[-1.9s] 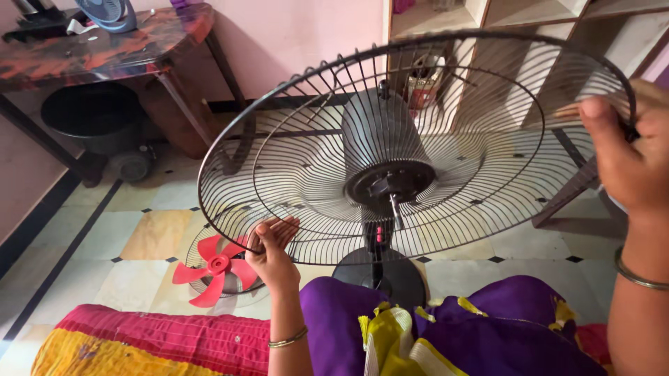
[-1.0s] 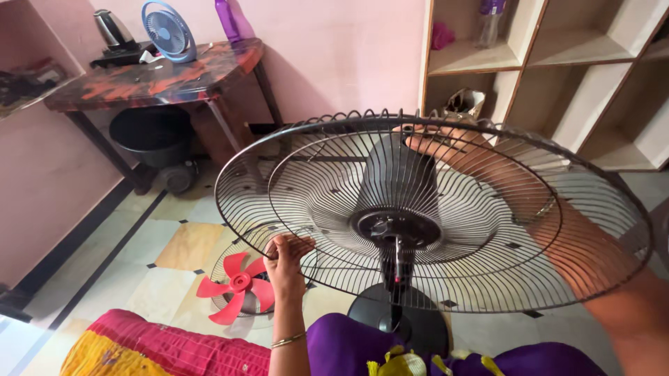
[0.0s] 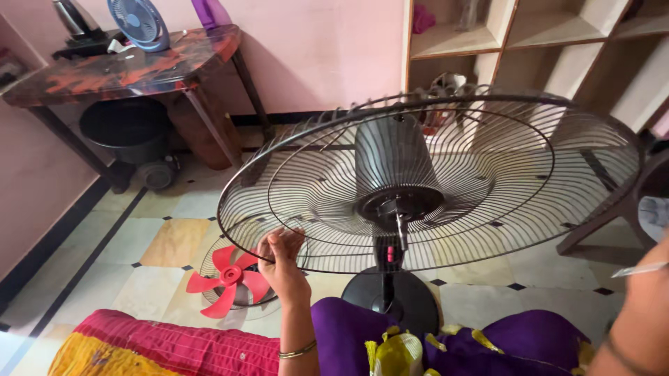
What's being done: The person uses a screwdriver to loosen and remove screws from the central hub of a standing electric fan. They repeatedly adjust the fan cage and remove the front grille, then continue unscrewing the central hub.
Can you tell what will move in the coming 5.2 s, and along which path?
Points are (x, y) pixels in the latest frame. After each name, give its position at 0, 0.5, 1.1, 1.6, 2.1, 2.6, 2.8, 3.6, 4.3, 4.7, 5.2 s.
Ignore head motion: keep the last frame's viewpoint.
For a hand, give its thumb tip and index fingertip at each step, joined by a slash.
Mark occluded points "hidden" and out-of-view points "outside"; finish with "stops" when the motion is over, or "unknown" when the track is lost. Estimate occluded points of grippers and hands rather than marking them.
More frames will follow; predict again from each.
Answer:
black pedestal fan with wire cage: (403, 194) (403, 204) (398, 176) (399, 160) (396, 149) (396, 147) (393, 144) (393, 145) (390, 139) stops
small black-handled screwdriver: (643, 268) (547, 272) (480, 274) (480, 213) (481, 132) (437, 140) (433, 149) (424, 149) (428, 147) (427, 152) (418, 158)
left hand: (272, 238)/(282, 231) (316, 240)/(265, 248) (387, 22)/outside outside outside (408, 18)/outside (411, 23)/outside (405, 33)/outside (393, 144)/(400, 131) (400, 145)/(395, 133) (399, 147)/(396, 135)
right hand: (521, 175)/(550, 133) (397, 251)/(397, 231) (463, 235)/(459, 238) (438, 320)/(427, 329) (497, 125)/(477, 136) (439, 145)/(437, 136) (432, 147)/(439, 143) (417, 151)/(428, 142) (418, 149)/(432, 140) (408, 150)/(422, 139) (403, 153)/(412, 137)

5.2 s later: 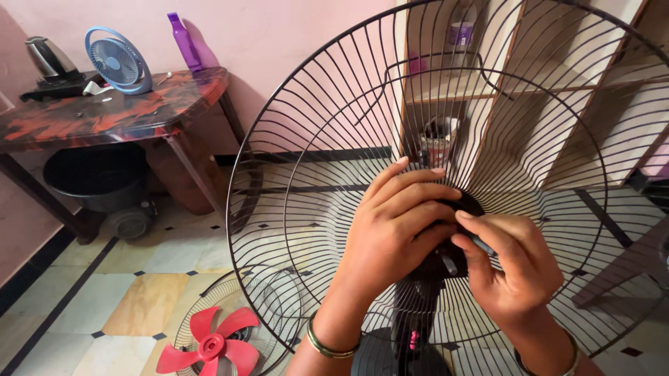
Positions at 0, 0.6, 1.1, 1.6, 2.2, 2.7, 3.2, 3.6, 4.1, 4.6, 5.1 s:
small black-handled screwdriver: (476, 240) (461, 244) (465, 234) (464, 238) (461, 237) (464, 235) (460, 233) (455, 247) (444, 248) (440, 248) (442, 238)
left hand: (451, 227)/(449, 214) (448, 233)/(448, 219) (409, 217)/(419, 206) (428, 250)/(423, 247) (431, 256)/(427, 252) (430, 254)/(425, 251) (432, 256)/(426, 252) (437, 241)/(433, 218) (437, 241)/(439, 228) (440, 240)/(428, 237) (430, 234)/(412, 216)
right hand: (454, 232)/(468, 215) (449, 239)/(478, 221) (461, 237)/(501, 232) (460, 246)/(498, 246) (455, 246)/(490, 240) (461, 244)/(492, 233) (452, 240)/(484, 233) (459, 247)/(462, 240) (449, 254)/(449, 241) (423, 279)/(458, 264) (447, 268)/(454, 258)

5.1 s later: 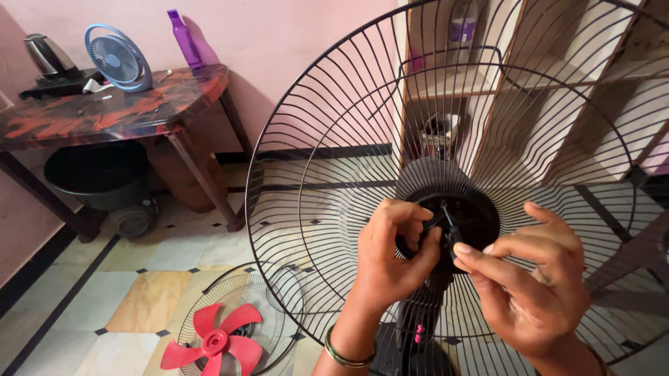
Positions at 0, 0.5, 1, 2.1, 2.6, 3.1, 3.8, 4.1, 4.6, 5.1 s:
black pedestal fan with wire cage: (447, 215) (448, 218) (446, 218) (448, 225) (445, 224) (445, 219) (445, 218) (444, 218) (446, 220) (458, 225)
small black-handled screwdriver: (454, 232) (453, 241) (453, 241) (460, 244) (452, 263) (532, 222) (488, 229) (481, 231) (478, 234) (481, 227)
left hand: (441, 229)/(423, 211) (451, 239)/(450, 225) (448, 237)/(442, 224) (444, 252)/(453, 228) (438, 255)/(441, 243) (461, 259)/(465, 247) (460, 256)/(464, 243) (464, 254)/(467, 243) (463, 255)/(468, 244) (468, 259)/(473, 246)
right hand: (458, 262)/(466, 251) (474, 253)/(465, 245) (443, 264)/(465, 250) (473, 231)/(472, 231) (461, 255)/(455, 244) (518, 224)/(511, 211) (492, 227)/(495, 216) (485, 229)/(490, 220) (480, 233)/(482, 222) (481, 230)/(484, 223)

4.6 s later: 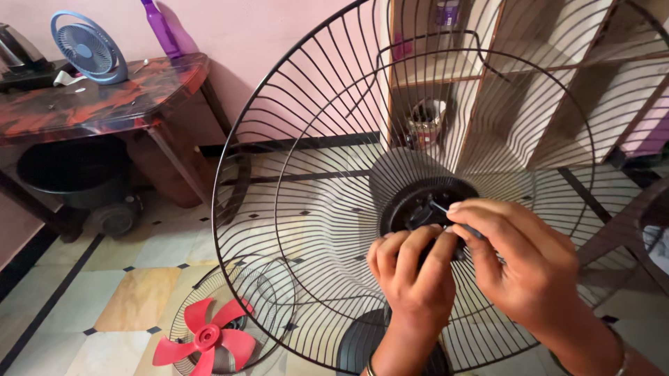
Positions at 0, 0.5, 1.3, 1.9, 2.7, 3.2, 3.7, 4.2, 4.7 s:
black pedestal fan with wire cage: (429, 207) (440, 212) (442, 223) (441, 216) (442, 217) (440, 215) stops
small black-handled screwdriver: (460, 221) (463, 214) (445, 195) (456, 214) hidden hidden hidden hidden hidden
left hand: (446, 243)/(450, 231) (451, 247)/(455, 234) (442, 214)/(439, 193) (431, 209)/(429, 200) (433, 210)/(432, 192) (434, 205)/(439, 193) (427, 208)/(432, 189) (434, 209)/(434, 186) (426, 201)/(435, 185)
right hand: (462, 220)/(464, 209) (463, 217)/(465, 210) (447, 193)/(468, 196) (455, 238)/(452, 204) (430, 222)/(465, 209) (463, 224)/(457, 214) (439, 231)/(481, 211) (434, 220)/(473, 209) (447, 220)/(470, 213)

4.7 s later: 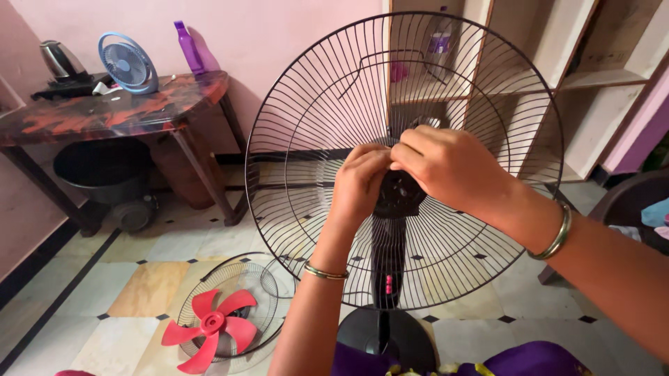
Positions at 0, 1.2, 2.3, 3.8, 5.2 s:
right hand: (394, 166)/(408, 160) (388, 163)/(413, 155) (397, 160)/(400, 159) (404, 165)/(390, 160) (407, 156)/(397, 139)

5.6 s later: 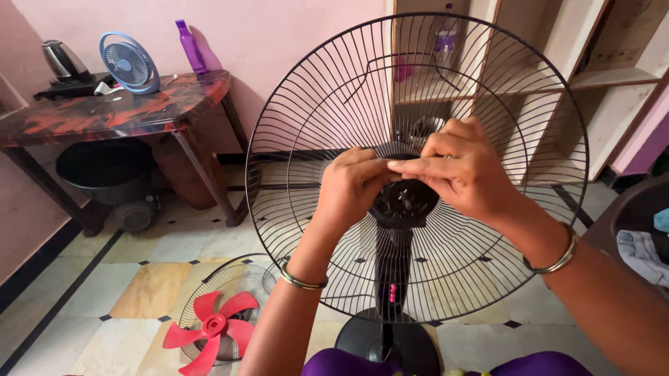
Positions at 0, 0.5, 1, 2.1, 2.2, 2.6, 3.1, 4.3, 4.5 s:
right hand: (409, 175)/(392, 165) (402, 180)/(414, 165) (406, 174)/(410, 159) (403, 184)/(402, 165) (403, 182)/(402, 169) (400, 181)/(407, 158) (398, 181)/(400, 160) (393, 181)/(399, 167) (388, 180)/(405, 162)

